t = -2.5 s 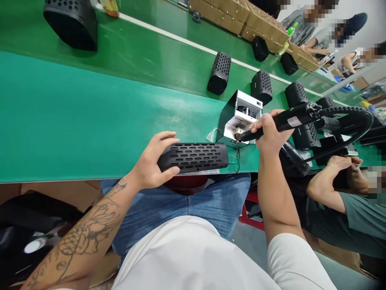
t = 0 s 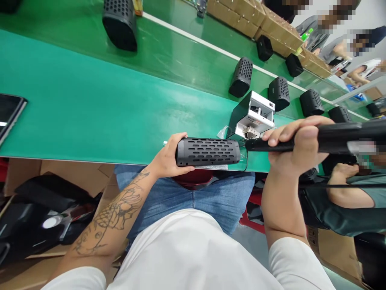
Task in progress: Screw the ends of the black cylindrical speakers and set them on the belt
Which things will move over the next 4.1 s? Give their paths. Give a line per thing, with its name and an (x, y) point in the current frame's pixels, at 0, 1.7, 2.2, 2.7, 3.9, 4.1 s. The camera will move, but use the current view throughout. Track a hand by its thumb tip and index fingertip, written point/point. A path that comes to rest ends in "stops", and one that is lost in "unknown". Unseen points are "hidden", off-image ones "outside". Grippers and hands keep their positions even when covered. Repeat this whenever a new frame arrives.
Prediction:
black electric screwdriver: (326, 139) (339, 104) (293, 124) hidden (313, 157) (304, 154)
black cylindrical speaker: (208, 151) (185, 85) (196, 46) (203, 57) stops
black cylindrical speaker: (119, 23) (119, 23) (119, 23) outside (207, 153) (206, 153)
left hand: (191, 168)/(186, 134) (174, 110)/(157, 83) (194, 67)/(176, 49) (144, 34)/(106, 21) (187, 171)/(184, 138) (187, 171)/(183, 138)
right hand: (301, 126)/(297, 130) (314, 98)/(305, 105) (273, 119)/(276, 125) unknown

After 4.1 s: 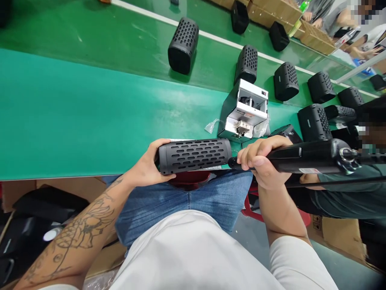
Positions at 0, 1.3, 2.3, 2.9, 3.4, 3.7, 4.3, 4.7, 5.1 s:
black electric screwdriver: (296, 158) (314, 126) (251, 171) (307, 115) (309, 122) (239, 203) (195, 173) (188, 167) (184, 169)
right hand: (249, 158)/(260, 161) (289, 116)/(287, 121) (197, 177)/(219, 174) (279, 102)/(280, 113) (279, 108)/(284, 117) (196, 220)/(216, 188) (128, 203)/(168, 170) (114, 204)/(163, 174) (117, 222)/(162, 178)

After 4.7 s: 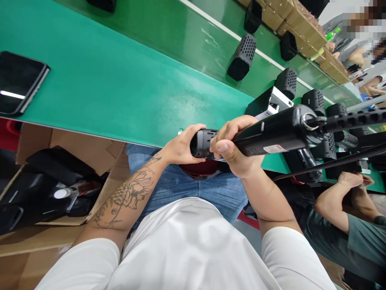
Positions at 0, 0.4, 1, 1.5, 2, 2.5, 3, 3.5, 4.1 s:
black electric screwdriver: (265, 135) (256, 138) (331, 116) (352, 132) (361, 163) (325, 153) (320, 153) (318, 120) (344, 152)
left hand: (203, 159)/(205, 129) (203, 158)/(205, 127) (196, 156)/(192, 137) (209, 141)/(224, 141) (213, 152)/(217, 129) (214, 152)/(218, 129) (214, 153)/(219, 128) (207, 149)/(209, 119) (202, 156)/(200, 119)
right hand: (211, 149)/(220, 145) (209, 163)/(216, 148) (325, 99)/(311, 109) (350, 117)/(330, 123) (330, 159)/(317, 158) (291, 147)/(291, 153) (290, 152)/(293, 156) (305, 107)/(300, 115) (304, 154)/(300, 149)

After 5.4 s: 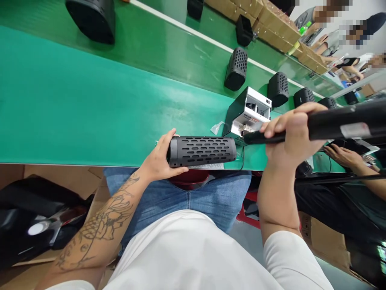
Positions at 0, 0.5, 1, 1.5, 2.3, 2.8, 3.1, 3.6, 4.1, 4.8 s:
black electric screwdriver: (323, 126) (297, 123) (268, 134) (221, 152) (298, 109) (297, 128) (303, 135) (319, 154) (356, 187) (302, 158)
black cylindrical speaker: (202, 151) (202, 152) (197, 154) (197, 154) (178, 96) (184, 40) (193, 50) stops
black cylindrical speaker: (92, 19) (92, 19) (92, 19) (92, 19) (92, 19) (92, 19) outside (147, 48) (202, 154) (201, 153)
left hand: (186, 168)/(174, 129) (187, 171)/(175, 130) (190, 171)/(179, 130) (192, 170)/(183, 131) (170, 125)/(149, 94) (189, 67)/(166, 45) (144, 43)/(101, 12) (139, 103)/(102, 60) (180, 169)/(177, 136) (180, 171)/(178, 136)
right hand: (290, 114)/(285, 121) (280, 110)/(282, 119) unknown

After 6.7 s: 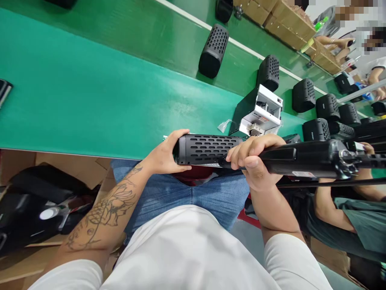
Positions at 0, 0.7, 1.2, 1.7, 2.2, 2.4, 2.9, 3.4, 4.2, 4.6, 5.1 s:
black electric screwdriver: (293, 160) (325, 149) (305, 121) (310, 176) (248, 153) (236, 150) (226, 155) (321, 114) (375, 178) (326, 161) (310, 147)
left hand: (188, 167)/(188, 132) (188, 166)/(188, 132) (187, 166)/(186, 132) (190, 167)/(189, 131) (193, 168)/(191, 133) (194, 167)/(192, 134) (193, 165)/(191, 132) (184, 169)/(187, 149) (200, 156)/(205, 137) (200, 158)/(206, 138) (202, 157)/(207, 140)
right hand: (241, 160)/(251, 161) (273, 154)/(272, 152) (289, 108)/(291, 115) (272, 199)/(255, 165) (179, 182)/(207, 155) (166, 177)/(202, 159) (159, 201)/(193, 170) (308, 98)/(300, 108) outside/(357, 160) (291, 155)/(286, 154) (277, 143)/(275, 148)

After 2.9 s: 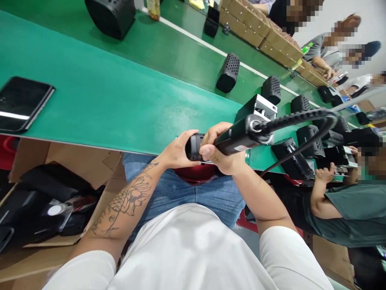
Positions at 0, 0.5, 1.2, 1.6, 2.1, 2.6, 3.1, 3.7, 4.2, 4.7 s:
black electric screwdriver: (236, 138) (307, 116) (345, 157) (310, 147) (299, 138) (297, 145) (302, 115) (315, 146) (280, 137) (272, 141)
left hand: (200, 162)/(198, 133) (192, 164)/(196, 146) (206, 154)/(210, 138) (205, 157)/(212, 138) (207, 155)/(212, 140) (208, 157)/(213, 141) (206, 157)/(214, 139) (198, 161)/(193, 126) stops
right hand: (193, 164)/(208, 155) (295, 103)/(291, 111) (354, 156)/(333, 147) (284, 143)/(281, 145) (273, 135)/(272, 141) (267, 144)/(271, 150) (289, 106)/(289, 116) (310, 146)/(298, 146) (248, 140)/(250, 141) (233, 151)/(242, 148)

